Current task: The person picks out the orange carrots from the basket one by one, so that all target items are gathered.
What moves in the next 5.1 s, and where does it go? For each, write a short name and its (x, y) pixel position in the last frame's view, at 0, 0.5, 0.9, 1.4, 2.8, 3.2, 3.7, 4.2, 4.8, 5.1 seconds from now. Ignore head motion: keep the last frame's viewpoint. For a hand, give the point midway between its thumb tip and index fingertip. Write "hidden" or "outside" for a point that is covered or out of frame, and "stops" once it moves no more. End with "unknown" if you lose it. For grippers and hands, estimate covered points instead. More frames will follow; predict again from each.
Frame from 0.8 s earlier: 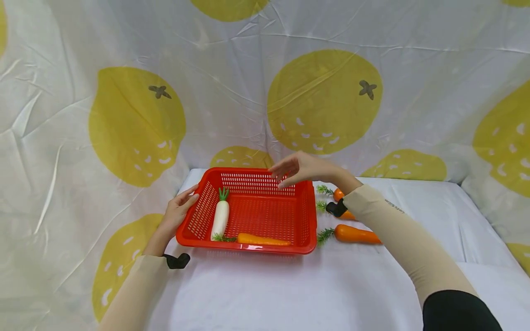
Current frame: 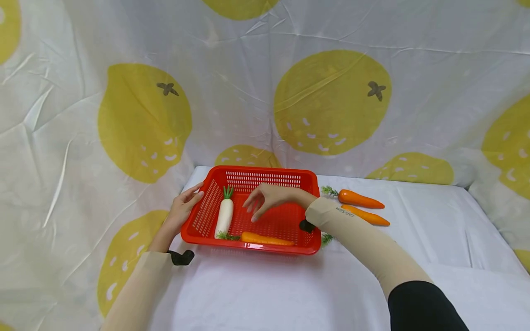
orange carrot: (262, 239) (262, 239) (262, 240) (262, 239) (259, 223) (268, 209) (291, 202) (334, 214) (368, 240) (371, 250)
right hand: (242, 216) (240, 229) (241, 234) (246, 239) (242, 223) (251, 209) (273, 201) (317, 210) (353, 235) (355, 245)

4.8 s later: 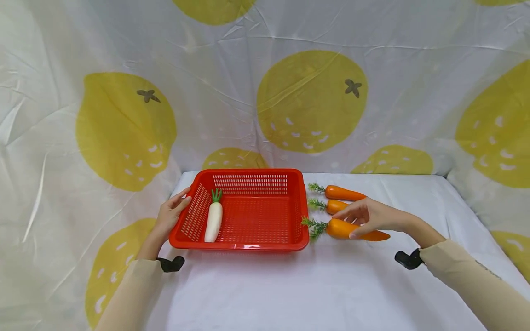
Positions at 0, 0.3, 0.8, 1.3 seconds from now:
orange carrot: (352, 232) (356, 241) (355, 251) (349, 255)
right hand: (338, 229) (341, 237) (340, 250) (335, 254)

